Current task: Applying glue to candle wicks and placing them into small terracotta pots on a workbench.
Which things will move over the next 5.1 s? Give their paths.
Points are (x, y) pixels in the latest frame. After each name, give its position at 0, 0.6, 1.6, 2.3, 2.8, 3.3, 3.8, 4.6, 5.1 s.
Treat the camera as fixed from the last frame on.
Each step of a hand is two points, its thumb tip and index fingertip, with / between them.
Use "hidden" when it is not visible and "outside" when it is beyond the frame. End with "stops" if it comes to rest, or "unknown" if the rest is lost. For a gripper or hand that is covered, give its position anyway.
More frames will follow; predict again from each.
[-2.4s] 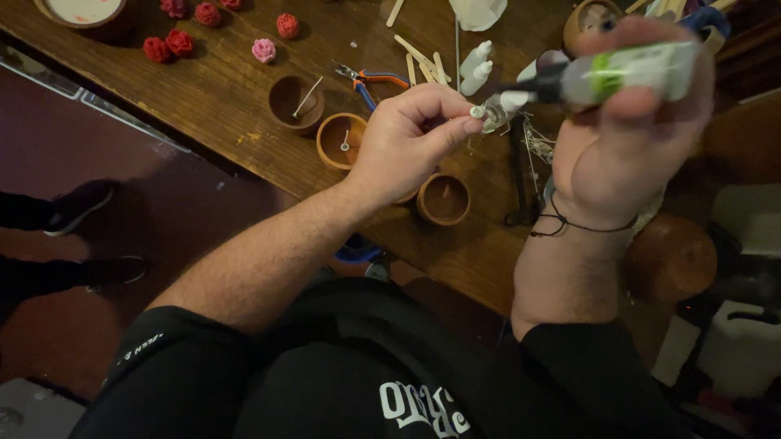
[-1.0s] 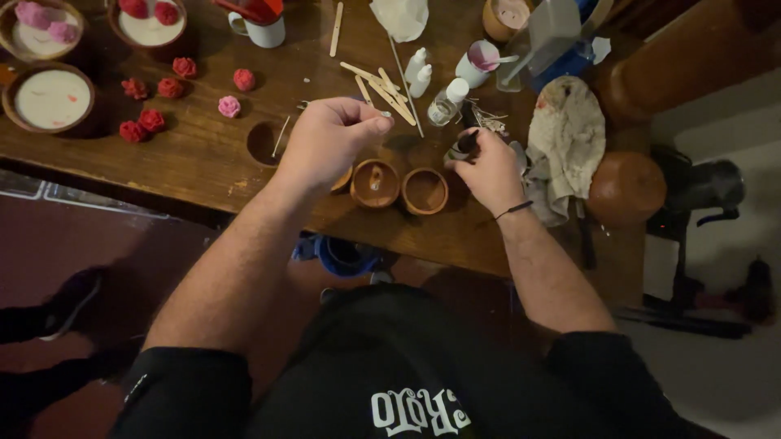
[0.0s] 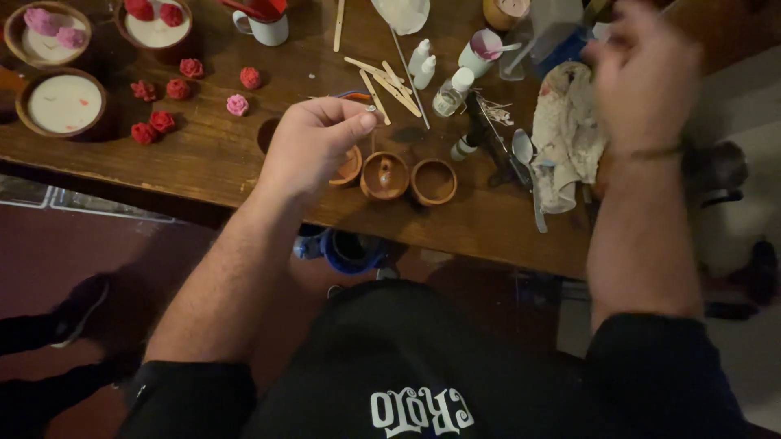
candle wick with metal tab: (372, 124) (474, 188) (444, 176) (445, 181) stops
left hand: (375, 118)/(375, 116) (479, 166)/(478, 171) (439, 225)/(416, 246) (434, 224)/(413, 247) stops
right hand: (585, 45)/(612, 14) (481, 196)/(480, 203) (447, 173)/(444, 169) (445, 175)/(440, 162) (444, 178)/(439, 165) (440, 183)/(431, 160) (440, 181)/(418, 151) (445, 183)/(412, 151) (444, 182)/(411, 152)

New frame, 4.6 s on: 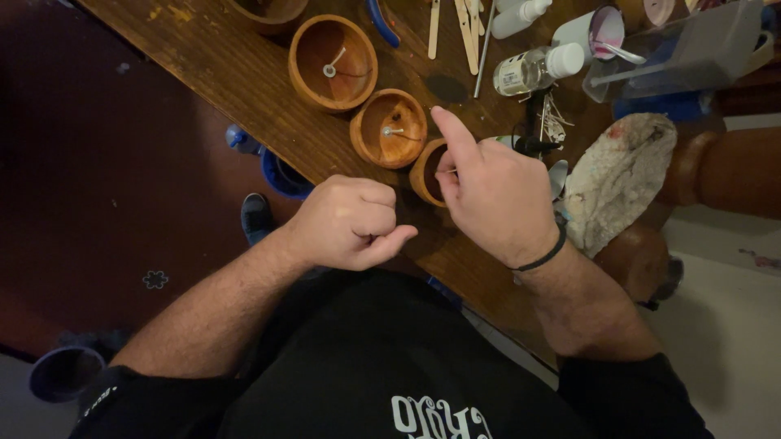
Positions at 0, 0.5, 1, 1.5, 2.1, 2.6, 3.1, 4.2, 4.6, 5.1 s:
left hand: (412, 226)/(365, 238) (412, 226)/(366, 238) (414, 225)/(367, 234) (415, 227)/(368, 235) (415, 225)/(367, 235) (415, 223)/(369, 235) (408, 250)/(364, 258) (426, 268)/(406, 261) (388, 214)/(380, 175) (411, 104)/(402, 104)
right hand: (451, 174)/(439, 112) (450, 173)/(435, 111) (465, 175)/(467, 112) (477, 162)/(458, 126) (472, 164)/(450, 136) (518, 198)/(519, 181) (546, 303)/(547, 281) (663, 325)/(653, 322) (591, 300)/(577, 294) (510, 243)/(523, 232)

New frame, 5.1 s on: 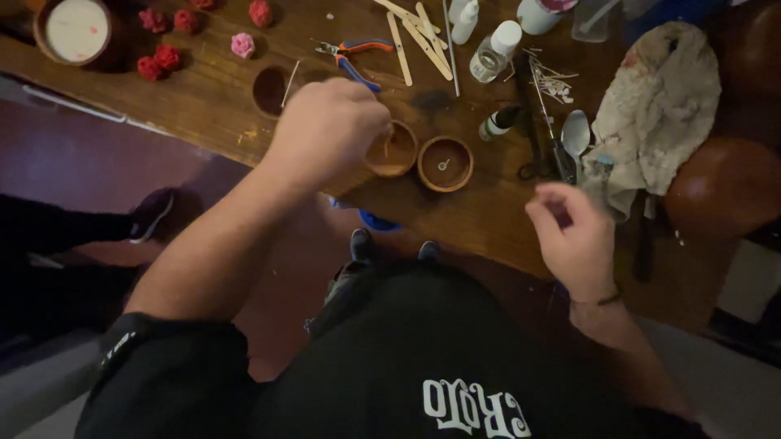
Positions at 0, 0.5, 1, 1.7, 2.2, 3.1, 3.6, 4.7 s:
glue bottle with green label and black nozzle: (498, 123) (498, 123) (616, 67) outside outside outside outside outside
candle wick with metal tab: (387, 143) (309, 166) (373, 164) (452, 94) (441, 70) (426, 49) (428, 42) (427, 37)
left hand: (387, 128)/(380, 131) (298, 157)/(305, 162) (367, 173)/(356, 167) (440, 104)/(442, 112) (433, 76)/(438, 85) (415, 62)/(424, 69) (414, 55)/(422, 60) (411, 52)/(420, 56)
right hand: (528, 205)/(539, 192) (469, 141)/(503, 128) (608, 78)/(616, 32) outside outside outside outside outside

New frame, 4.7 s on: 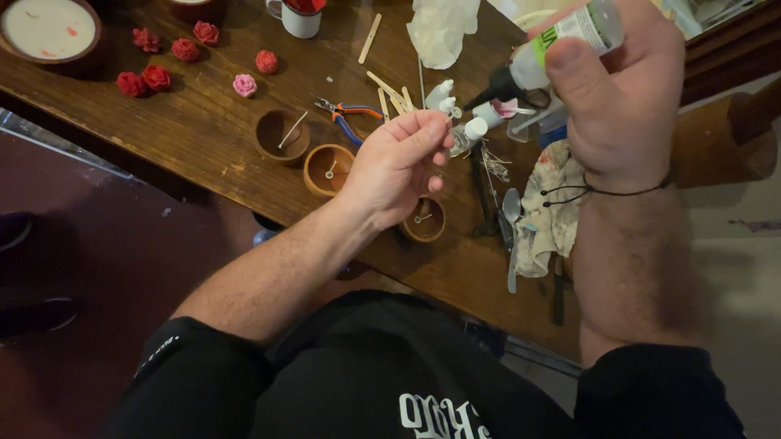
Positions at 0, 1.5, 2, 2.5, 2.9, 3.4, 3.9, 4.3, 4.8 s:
glue bottle with green label and black nozzle: (558, 48) (599, 56) (596, 63) (583, 61) (585, 60) (584, 64) stops
candle wick with metal tab: (453, 115) (470, 122) (477, 124) (476, 123) (477, 123) (478, 127) stops
left hand: (443, 123)/(446, 127) (460, 129)/(464, 134) (466, 130)/(469, 136) (465, 130)/(468, 136) (466, 132)/(470, 137) stops
right hand: (557, 42)/(542, 39) (578, 72)/(612, 31) (603, 56)/(569, 47) (572, 59)/(556, 57) (574, 62)/(556, 58) (573, 66)/(555, 60) (569, 69)/(554, 59) (567, 69)/(553, 59) (562, 74)/(550, 62)

